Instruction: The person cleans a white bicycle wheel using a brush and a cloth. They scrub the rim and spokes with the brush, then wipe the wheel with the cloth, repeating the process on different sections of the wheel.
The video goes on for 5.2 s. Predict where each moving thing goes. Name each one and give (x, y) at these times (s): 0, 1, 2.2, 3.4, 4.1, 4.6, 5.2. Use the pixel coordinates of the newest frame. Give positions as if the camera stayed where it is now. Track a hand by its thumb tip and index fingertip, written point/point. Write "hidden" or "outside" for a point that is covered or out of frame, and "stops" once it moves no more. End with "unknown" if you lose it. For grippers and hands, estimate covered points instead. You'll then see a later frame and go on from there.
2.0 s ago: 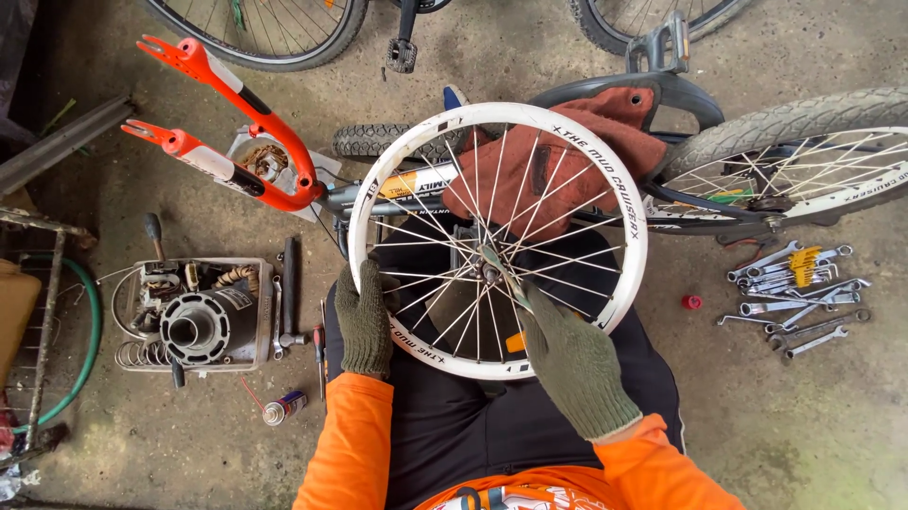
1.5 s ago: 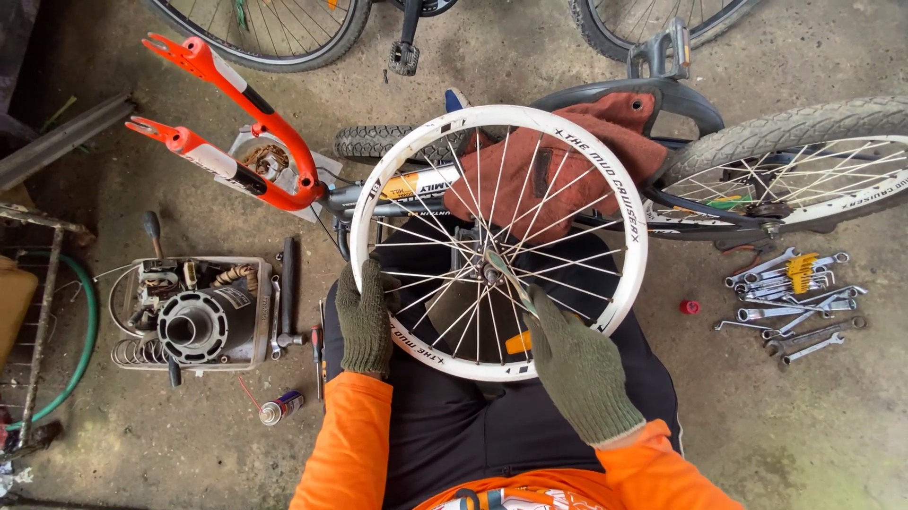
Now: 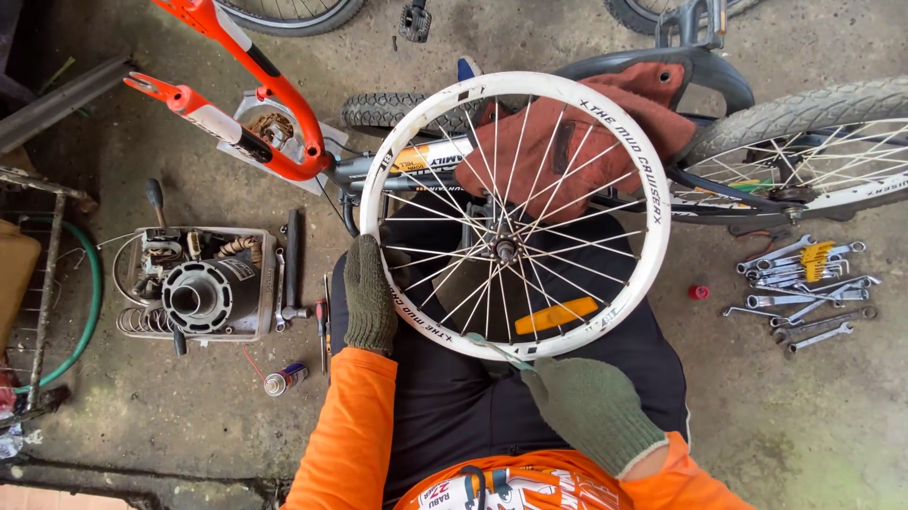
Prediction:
green and white toothbrush: (508, 357) (507, 362) (528, 363) (599, 335) (571, 342) (548, 326) (602, 343)
right hand: (529, 376)/(552, 381) (520, 377)/(548, 392) (542, 382)/(563, 385) (629, 360)/(626, 351) (592, 371)/(607, 371) (564, 359)/(579, 361) (617, 374)/(638, 396)

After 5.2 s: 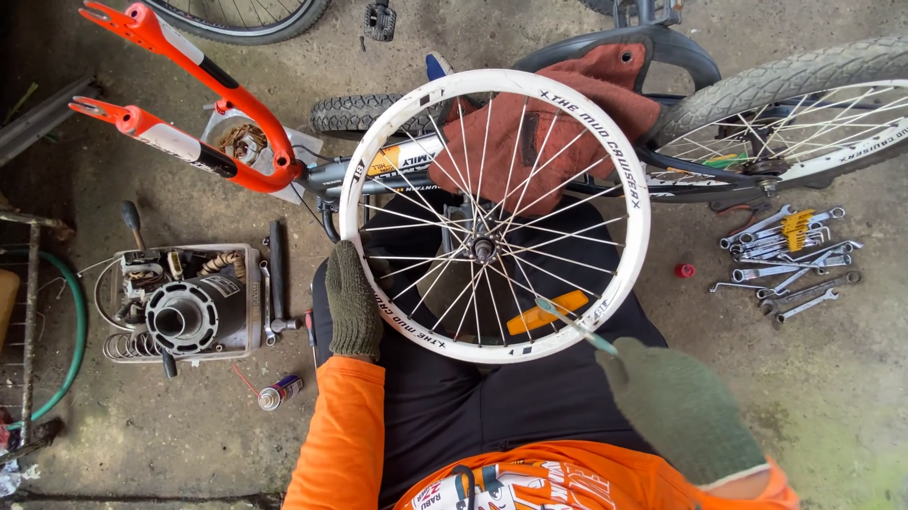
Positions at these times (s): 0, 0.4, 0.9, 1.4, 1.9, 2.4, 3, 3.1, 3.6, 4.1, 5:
green and white toothbrush: (585, 333) (577, 331) (584, 326) (578, 333) (565, 343) (551, 338) (557, 340) (566, 340) (598, 336) (567, 329) (599, 306)
right hand: (601, 363)/(625, 383) (599, 362)/(631, 371) (608, 357)/(625, 359) (599, 366)/(620, 368) (590, 375)/(607, 380) (582, 358)/(586, 339) (585, 357)/(594, 352) (591, 358)/(603, 358) (624, 357)/(627, 357) (593, 354)/(602, 349) (632, 334)/(636, 338)

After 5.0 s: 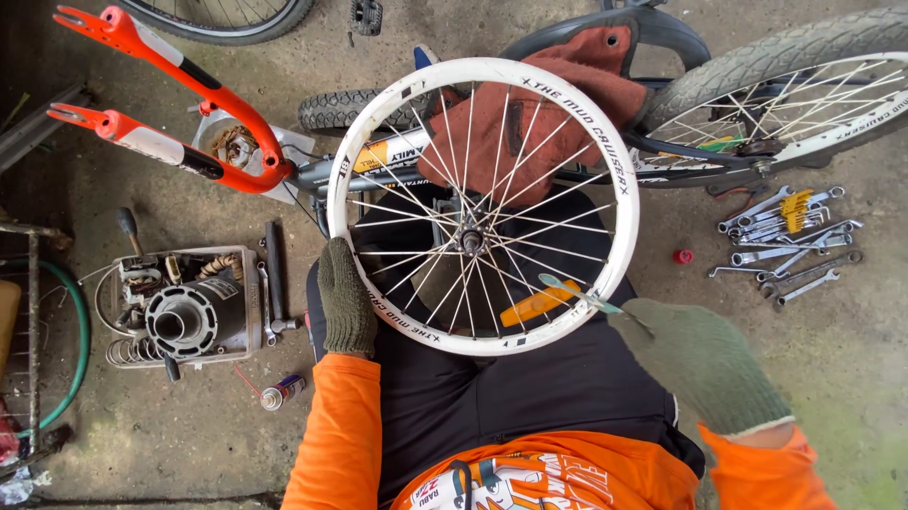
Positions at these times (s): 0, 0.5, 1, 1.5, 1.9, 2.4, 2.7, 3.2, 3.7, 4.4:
green and white toothbrush: (593, 300) (594, 312) (587, 319) (590, 321) (591, 320) (636, 310) (641, 308) (657, 278) (660, 234) (662, 230)
right hand: (626, 327)/(631, 331) (621, 338)/(639, 355) (608, 346)/(632, 365) (610, 355)/(633, 365) (608, 352)/(634, 365) (650, 342)/(659, 357) (670, 332)/(671, 333) (707, 310)/(685, 294) (682, 261)/(684, 257) (679, 258)/(684, 255)

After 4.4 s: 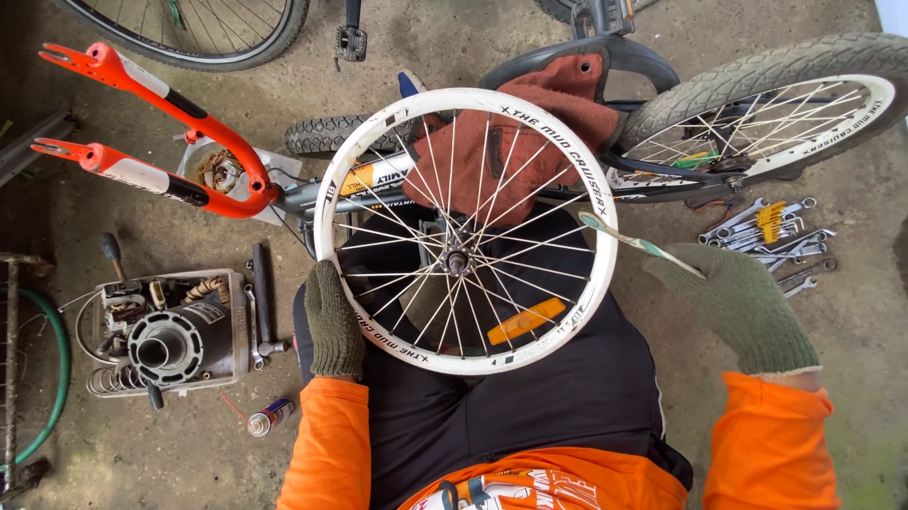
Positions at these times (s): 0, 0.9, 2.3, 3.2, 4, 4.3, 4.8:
white spoked bicycle wheel: (465, 237) (466, 235) (468, 236) (469, 241) (469, 240) (478, 234) (487, 234)
green and white toothbrush: (640, 244) (626, 206) (617, 199) (630, 165) (464, 114) (393, 134) (379, 165)
left hand: (324, 269)/(342, 267) (325, 269)/(346, 270) (330, 269)/(350, 273) (332, 270)/(352, 276) (331, 270)/(349, 273) (335, 275)/(350, 269) (345, 279)/(351, 262)
right hand: (657, 271)/(662, 268) (629, 235)/(638, 218) (631, 230)/(641, 216) (626, 208)/(641, 164) (465, 171)/(477, 133) (414, 189)/(413, 141) (413, 221)/(394, 179)

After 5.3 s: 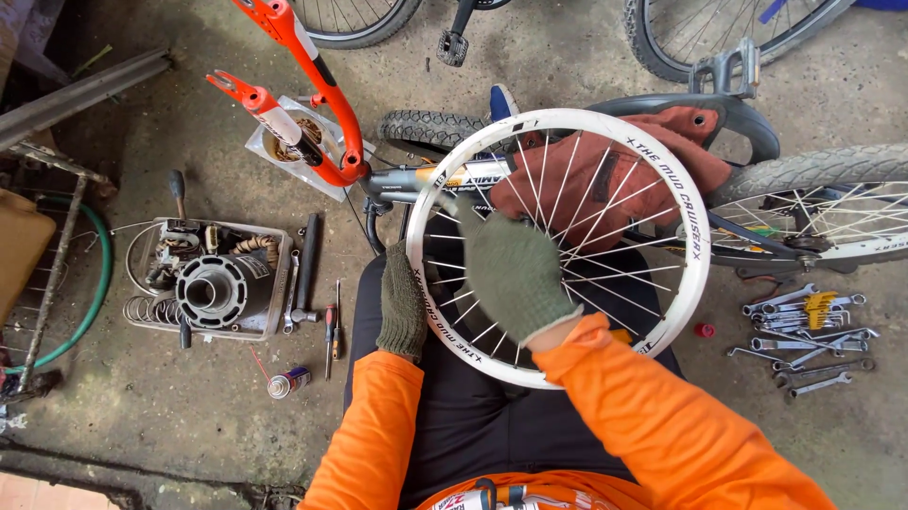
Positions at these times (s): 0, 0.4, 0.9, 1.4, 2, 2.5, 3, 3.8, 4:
green and white toothbrush: (447, 204) (437, 223) (495, 153) (504, 153) (440, 202) (508, 159) (517, 149) (463, 193) (481, 191)
right hand: (491, 254)/(467, 201) (482, 271)/(452, 220) (510, 207)/(516, 155) (523, 214)/(528, 164) (483, 252)/(470, 210) (520, 212)/(525, 190) (531, 207)/(533, 174) (494, 242)/(491, 193) (495, 237)/(496, 204)

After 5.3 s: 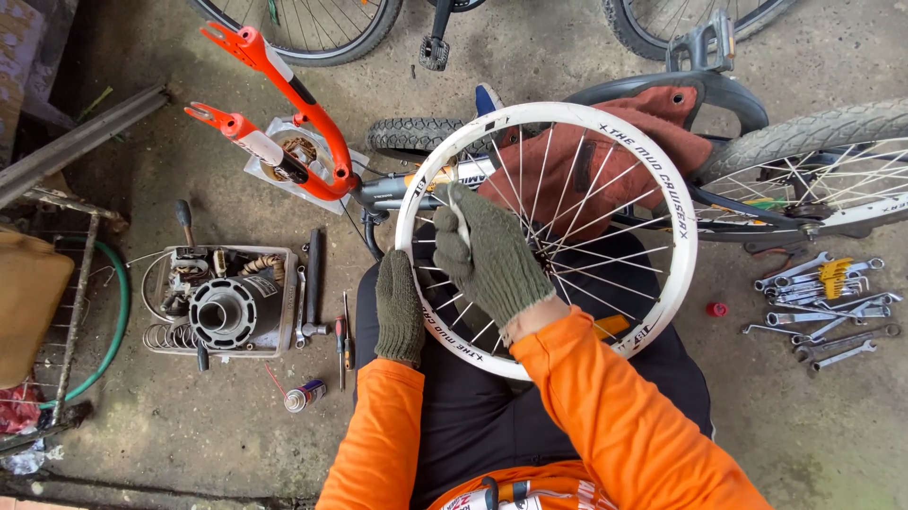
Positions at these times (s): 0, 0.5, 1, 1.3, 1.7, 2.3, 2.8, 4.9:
green and white toothbrush: (454, 191) (454, 200) (451, 199) (438, 212) (456, 217) (448, 202) (446, 201) (436, 212)
right hand: (463, 184)/(446, 197) (458, 204)/(437, 204) (462, 208)/(441, 206) (444, 227)/(424, 220) (452, 234)/(434, 232) (443, 213)/(424, 216) (446, 217)/(429, 220) (430, 227)/(419, 199)

